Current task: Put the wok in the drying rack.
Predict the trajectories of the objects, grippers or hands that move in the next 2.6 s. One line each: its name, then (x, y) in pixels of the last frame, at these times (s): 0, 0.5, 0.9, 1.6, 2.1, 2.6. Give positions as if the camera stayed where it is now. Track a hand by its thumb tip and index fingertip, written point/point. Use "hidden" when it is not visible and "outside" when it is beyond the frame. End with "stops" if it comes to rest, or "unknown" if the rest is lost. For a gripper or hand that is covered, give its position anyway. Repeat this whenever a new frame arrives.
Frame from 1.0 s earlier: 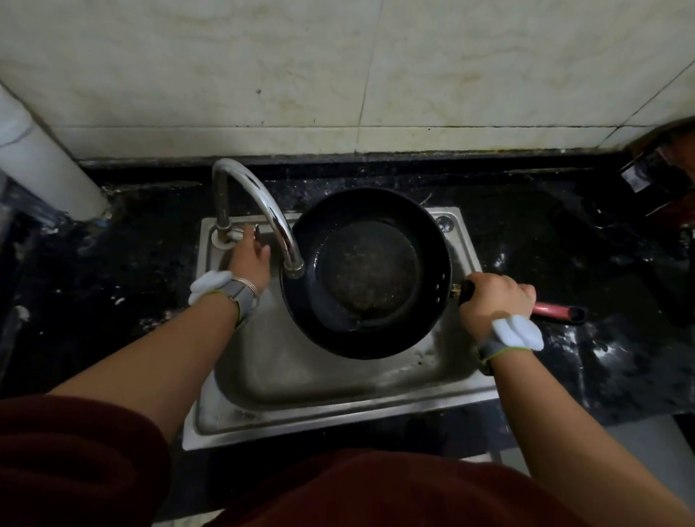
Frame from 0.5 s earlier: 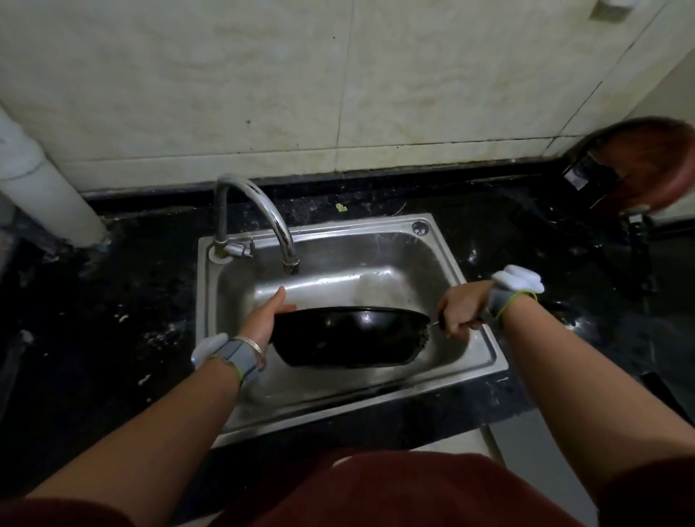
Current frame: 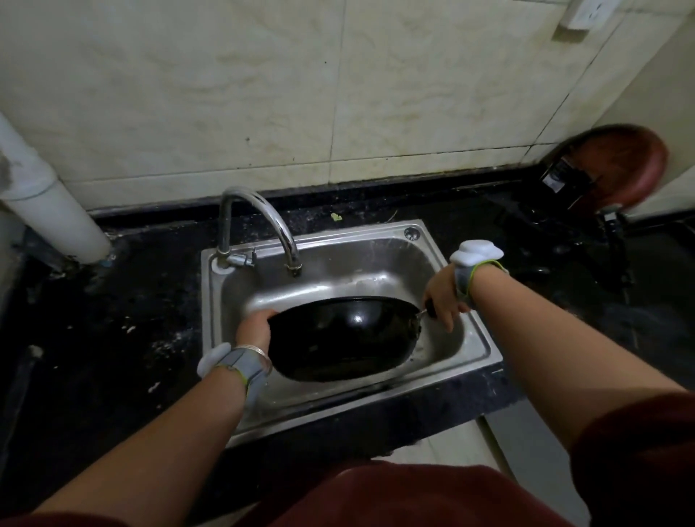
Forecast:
black wok with red handle: (343, 338) (392, 312) (520, 237) (676, 122) (643, 132) (617, 161)
left hand: (278, 316)/(288, 325) (325, 281)/(334, 292) (465, 184)/(470, 195) (634, 71)/(613, 61) (572, 178)/(561, 173) (567, 184)/(560, 187)
right hand: (445, 325)/(444, 317) (506, 307)/(503, 296) (616, 265)/(620, 250) (668, 201)/(683, 214) (642, 191)/(658, 206) (618, 207)/(632, 227)

